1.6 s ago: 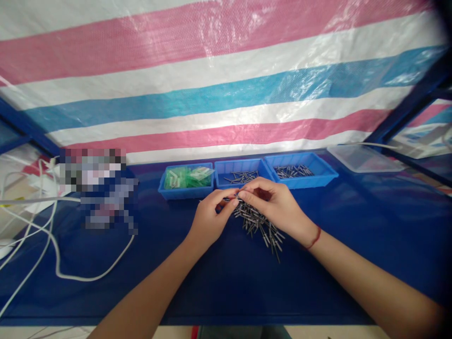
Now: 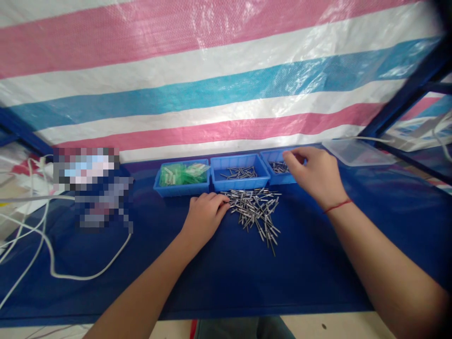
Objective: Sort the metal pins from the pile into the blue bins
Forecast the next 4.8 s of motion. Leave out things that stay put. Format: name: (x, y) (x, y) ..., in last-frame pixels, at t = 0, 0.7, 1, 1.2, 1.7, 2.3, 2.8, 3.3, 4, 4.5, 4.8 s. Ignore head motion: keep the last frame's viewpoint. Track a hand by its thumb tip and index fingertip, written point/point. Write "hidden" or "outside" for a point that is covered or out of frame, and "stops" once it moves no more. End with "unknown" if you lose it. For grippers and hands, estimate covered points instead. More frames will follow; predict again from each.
thin silver metal pin: hidden hidden hidden hidden hidden hidden hidden (236, 198) (232, 191) (231, 194) (227, 194)
left hand: (230, 205)/(230, 203) (233, 198)/(227, 182) (227, 194)/(226, 195) (228, 194)/(226, 195) (228, 194)/(228, 195) (238, 209)/(240, 205) (239, 216)/(242, 211) (232, 202)/(234, 200) (234, 199)/(231, 197) (237, 202)/(235, 200) (233, 198)/(230, 197)
right hand: (285, 154)/(285, 162) (233, 199)/(229, 205) (231, 199)/(231, 207) (232, 199)/(230, 206) (239, 191)/(234, 190) (288, 154)/(288, 159) (254, 176)/(252, 178) (239, 202)/(234, 202) (236, 192)/(233, 191) (236, 196)/(233, 198) (237, 195)/(235, 197)

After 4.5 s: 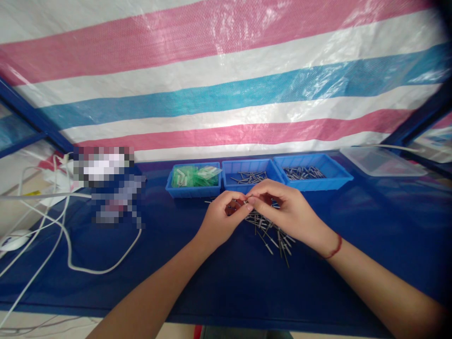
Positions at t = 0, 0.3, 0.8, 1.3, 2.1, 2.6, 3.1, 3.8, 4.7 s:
thin silver metal pin: (245, 199) (241, 198) (289, 158) hidden hidden hidden hidden hidden hidden
left hand: (251, 207)/(248, 205) (248, 203)/(244, 202) (265, 234)/(262, 215) (255, 226)/(253, 225) (249, 218)/(244, 217) (245, 204)/(245, 200) (244, 200)/(243, 200) (242, 199)/(242, 196) (245, 220)/(237, 218)
right hand: (251, 200)/(248, 203) (253, 200)/(250, 201) (299, 165)/(299, 168) (300, 165)/(300, 167) (253, 216)/(255, 221) (251, 209)/(247, 210) (249, 206)/(247, 209) (255, 198)/(253, 201) (302, 161)/(304, 166)

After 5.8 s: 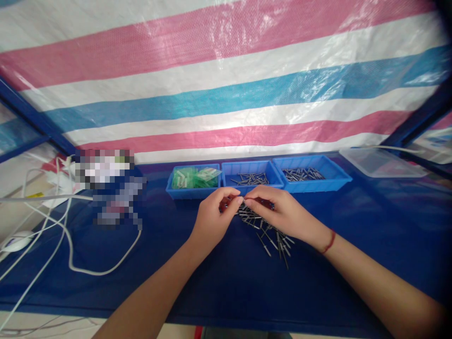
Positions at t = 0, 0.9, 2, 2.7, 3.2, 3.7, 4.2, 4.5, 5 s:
thin silver metal pin: hidden hidden hidden hidden (245, 200) (241, 201) (295, 153) hidden hidden
left hand: (240, 201)/(239, 197) (240, 199)/(240, 198) (259, 234)/(253, 216) (245, 214)/(243, 215) (247, 206)/(246, 205) (245, 205)/(244, 204) (255, 222)/(258, 217) (267, 248)/(265, 231) (253, 228)/(249, 227)
right hand: (247, 202)/(245, 209) (250, 200)/(248, 199) (296, 163)/(293, 166) (256, 204)/(252, 207) (249, 202)/(250, 204) (250, 202)/(247, 204) (303, 160)/(303, 164) (301, 163)/(302, 168) (273, 180)/(272, 185)

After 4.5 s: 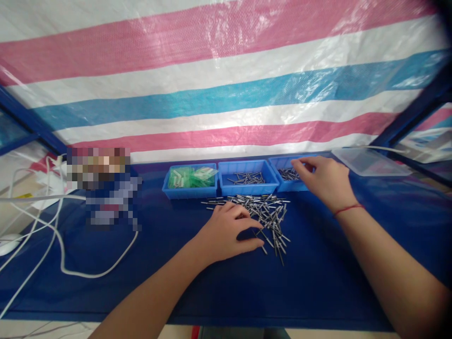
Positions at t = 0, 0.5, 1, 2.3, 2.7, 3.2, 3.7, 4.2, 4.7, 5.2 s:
thin silver metal pin: hidden hidden (240, 205) (242, 196) (250, 184) hidden hidden hidden hidden hidden
left hand: (264, 246)/(262, 229) (250, 227)/(246, 226) (239, 207)/(237, 208) (236, 199)/(238, 196) (239, 203)/(239, 193) (247, 222)/(242, 205) (238, 210)/(238, 212) (237, 206)/(237, 209) (237, 200)/(237, 201) (235, 198)/(236, 196)
right hand: (296, 163)/(296, 168) (269, 179)/(268, 184) (246, 207)/(243, 210) (246, 199)/(244, 199) (261, 182)/(260, 185) (303, 160)/(302, 164) (252, 206)/(250, 209) (245, 209)/(242, 210) (239, 208)/(237, 211) (244, 199)/(243, 200)

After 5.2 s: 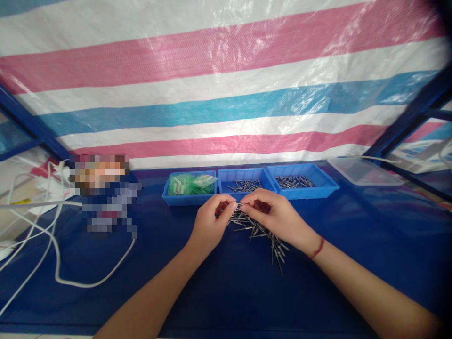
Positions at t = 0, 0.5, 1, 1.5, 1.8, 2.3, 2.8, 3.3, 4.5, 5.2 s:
thin silver metal pin: (240, 204) (250, 188) hidden hidden hidden hidden hidden hidden hidden hidden
thin silver metal pin: hidden hidden hidden hidden (244, 206) (242, 208) (244, 205) (287, 166) hidden hidden
left hand: (234, 206)/(235, 203) (237, 210)/(238, 204) (248, 230)/(246, 214) (250, 226)/(249, 226) (240, 211)/(241, 213) (240, 209)/(241, 209) (240, 210)/(241, 211) (240, 214)/(244, 214) (238, 210)/(241, 213) (243, 212)/(245, 213)
right hand: (243, 207)/(242, 208) (260, 189)/(258, 193) (304, 164)/(301, 168) (249, 205)/(248, 210) (251, 211)/(248, 212) (246, 216)/(241, 218) (252, 207)/(251, 213) (293, 168)/(292, 172) (248, 214)/(246, 217) (250, 211)/(250, 215)

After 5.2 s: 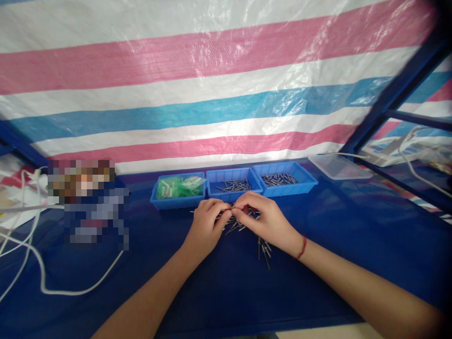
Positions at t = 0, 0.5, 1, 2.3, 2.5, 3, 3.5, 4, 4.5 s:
thin silver metal pin: (230, 209) (230, 210) (267, 167) hidden hidden hidden hidden hidden hidden
thin silver metal pin: hidden hidden hidden (233, 214) (231, 211) (233, 208) (233, 209) (243, 187) hidden
thin silver metal pin: hidden hidden hidden (223, 241) (222, 249) (212, 262) (207, 257) (202, 252) (198, 248)
left hand: (230, 212)/(232, 213) (230, 212)/(230, 210) (227, 212)/(229, 210) (230, 213)/(232, 213) (232, 213)/(232, 211) (233, 213)/(235, 210) (233, 215)/(231, 214) (226, 209)/(225, 203) (196, 255)/(191, 248)
right hand: (236, 211)/(236, 215) (239, 211)/(238, 216) (275, 174)/(273, 177) (233, 224)/(231, 221) (231, 225)/(228, 224) (238, 208)/(237, 210) (238, 210)/(237, 210) (253, 190)/(252, 194) (267, 180)/(266, 179)

